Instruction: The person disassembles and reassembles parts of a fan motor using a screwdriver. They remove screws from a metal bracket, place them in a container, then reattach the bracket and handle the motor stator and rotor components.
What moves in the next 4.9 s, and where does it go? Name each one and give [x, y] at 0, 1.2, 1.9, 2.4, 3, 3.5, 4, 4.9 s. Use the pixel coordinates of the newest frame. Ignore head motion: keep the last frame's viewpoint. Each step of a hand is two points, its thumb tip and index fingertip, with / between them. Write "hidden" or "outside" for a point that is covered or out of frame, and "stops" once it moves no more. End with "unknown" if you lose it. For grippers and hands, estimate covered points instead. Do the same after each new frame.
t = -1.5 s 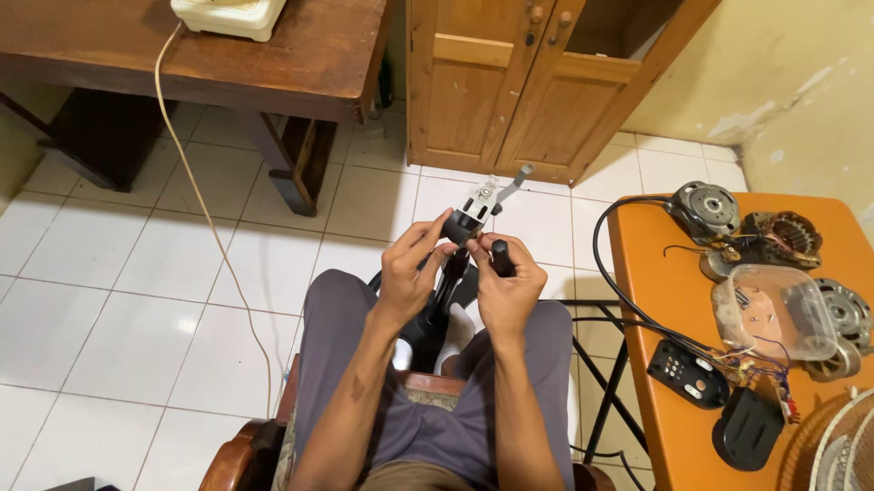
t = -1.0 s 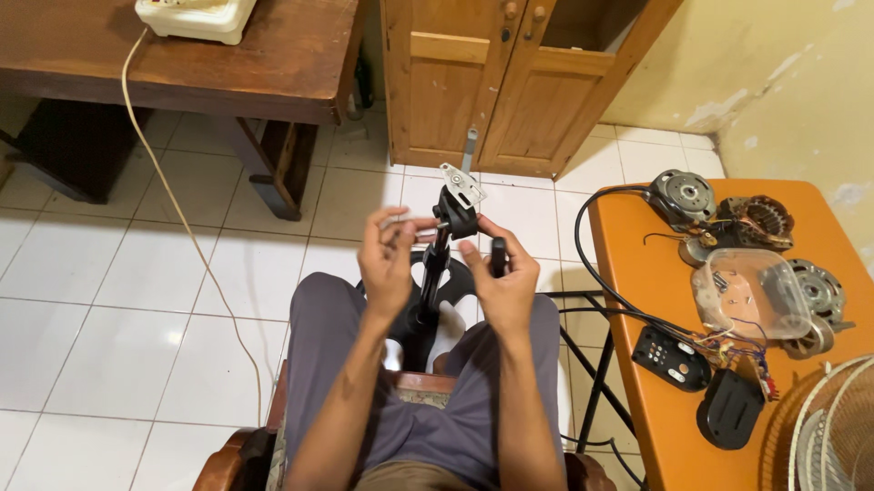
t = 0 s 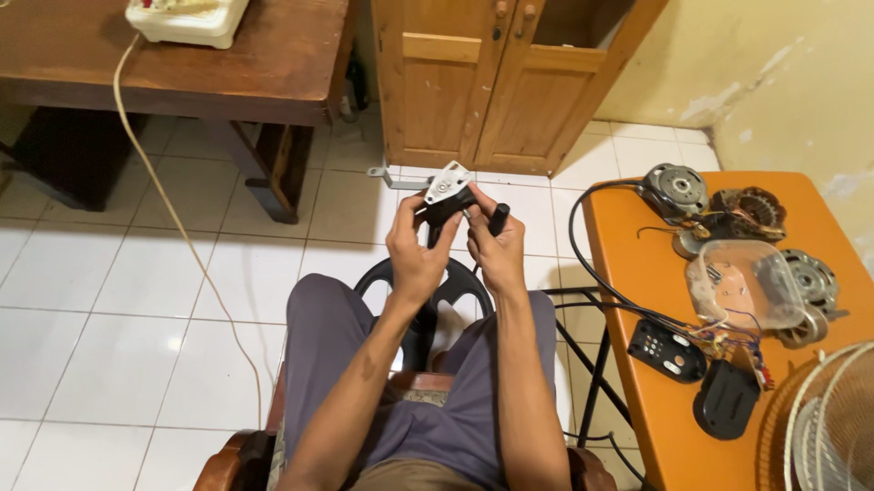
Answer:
black-handled screwdriver: [498, 218] [692, 293] [775, 298] [722, 262] [733, 266] [733, 262] [705, 253] [707, 254]
round grey metal disc: hidden hidden [726, 279] [726, 279] [726, 279] [686, 234] [675, 254] [675, 253]
left hand: [457, 214]/[433, 196] [661, 268]/[667, 264] [733, 261]/[736, 253] [723, 250]/[723, 248] [728, 253]/[728, 247] [687, 228]/[686, 231] [678, 244]/[678, 250] [680, 243]/[679, 251]
right hand: [469, 210]/[467, 186] [720, 302]/[730, 292] [762, 294]/[770, 297] [709, 281]/[729, 273] [726, 279]/[734, 272] [715, 271]/[720, 267] [699, 274]/[703, 263] [701, 266]/[704, 258]

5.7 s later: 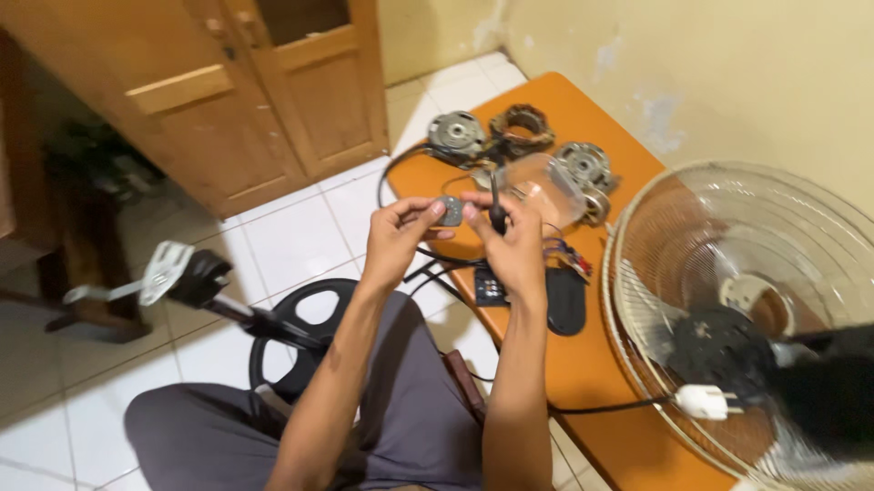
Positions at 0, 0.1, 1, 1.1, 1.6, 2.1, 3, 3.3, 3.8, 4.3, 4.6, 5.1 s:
black-handled screwdriver: [497, 213] [468, 229] [300, 290] [305, 284] [304, 284] [297, 276] [261, 272] [268, 267] [279, 277] [278, 278] [268, 280] [271, 278]
round grey metal disc: [449, 210] [419, 222] [242, 297] [255, 281] [241, 288] [245, 277] [218, 267] stops
left hand: [435, 208]/[443, 203] [408, 220]/[414, 216] [202, 313]/[215, 292] [182, 313]/[188, 294] [217, 309]/[201, 281] [215, 305]/[200, 297] [207, 283]/[183, 264] [206, 277]/[178, 261] [210, 277]/[180, 262] [213, 276]/[180, 275] [217, 285]/[178, 268] [211, 288]/[176, 270]
right hand: [464, 210]/[465, 197] [430, 224]/[434, 209] [249, 293]/[261, 281] [255, 283]/[269, 272] [254, 286]/[266, 278] [252, 279]/[265, 272] [217, 264]/[221, 259] [221, 260]/[222, 257] [235, 264]/[238, 251] [232, 274]/[235, 254] [227, 272]/[221, 254] [228, 271]/[229, 258]

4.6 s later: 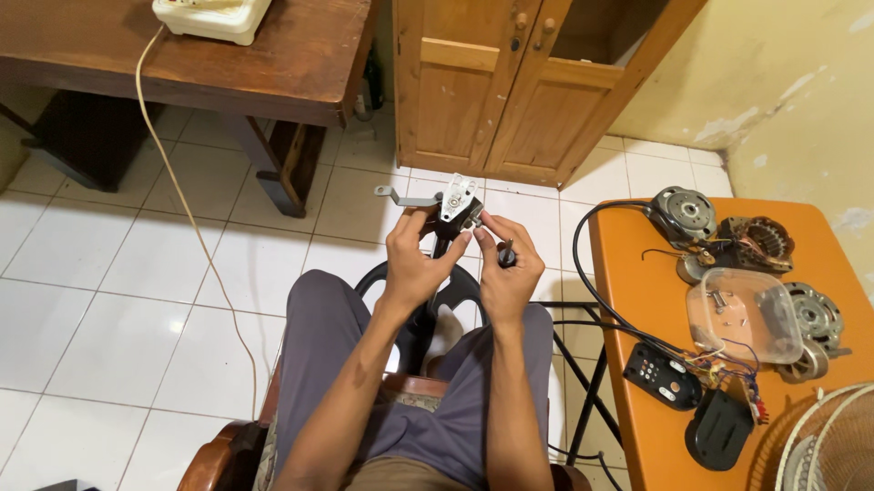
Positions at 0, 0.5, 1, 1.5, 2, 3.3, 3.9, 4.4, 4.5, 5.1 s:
black-handled screwdriver: [505, 254] [504, 252] [505, 251] [500, 249] [501, 220] [492, 269] [286, 245] [365, 187] stops
left hand: [465, 234]/[445, 204] [460, 235]/[442, 205] [459, 232]/[442, 210] [460, 228]/[441, 207] [464, 223]/[434, 207] [468, 288]/[458, 269] [291, 258]/[277, 234] [350, 190]/[357, 181] [356, 190]/[364, 182] [349, 182]/[363, 177]
right hand: [477, 228]/[483, 212] [476, 227]/[480, 217] [480, 223]/[474, 233] [473, 231]/[478, 224] [474, 203]/[472, 223] [499, 245]/[497, 234] [479, 237]/[490, 207] [471, 210]/[472, 196] stops

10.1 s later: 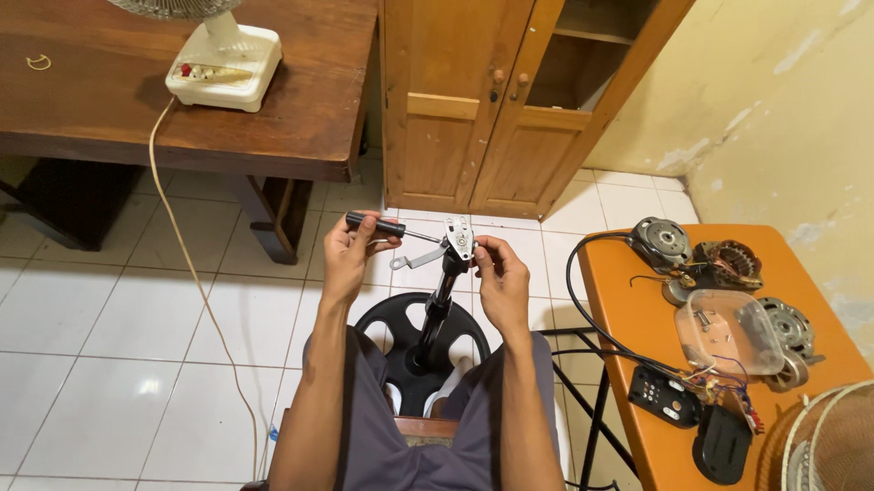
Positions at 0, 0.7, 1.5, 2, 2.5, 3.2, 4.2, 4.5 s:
left hand: [367, 217]/[380, 219] [377, 223]/[364, 197] [362, 217]/[373, 207] [369, 218]/[364, 200] [368, 225]/[361, 203] [359, 218]/[361, 200] [363, 210]/[360, 219] [364, 224]/[361, 200]

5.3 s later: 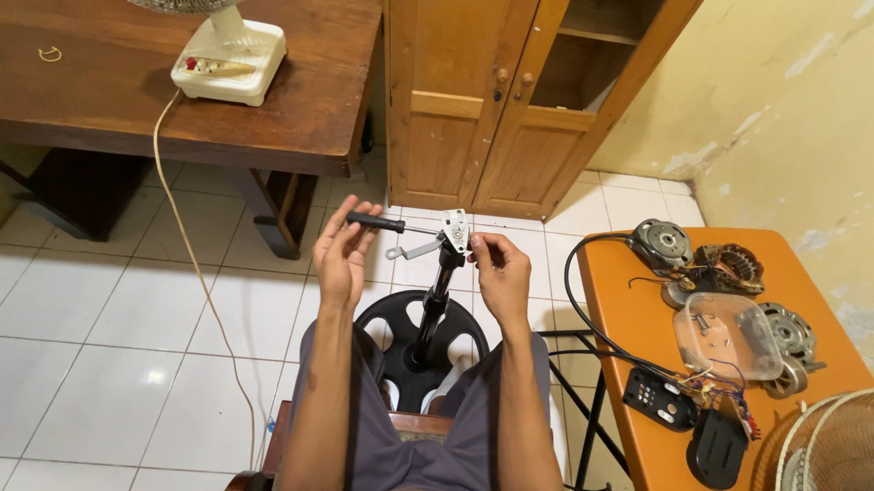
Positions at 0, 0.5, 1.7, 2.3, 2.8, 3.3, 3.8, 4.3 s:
left hand: [354, 219]/[356, 199] [354, 216]/[360, 198] [364, 222]/[362, 198] [358, 224]/[359, 200] [356, 224]/[355, 202] [359, 221]/[361, 202] [356, 221]/[360, 204] [358, 225]/[361, 220]

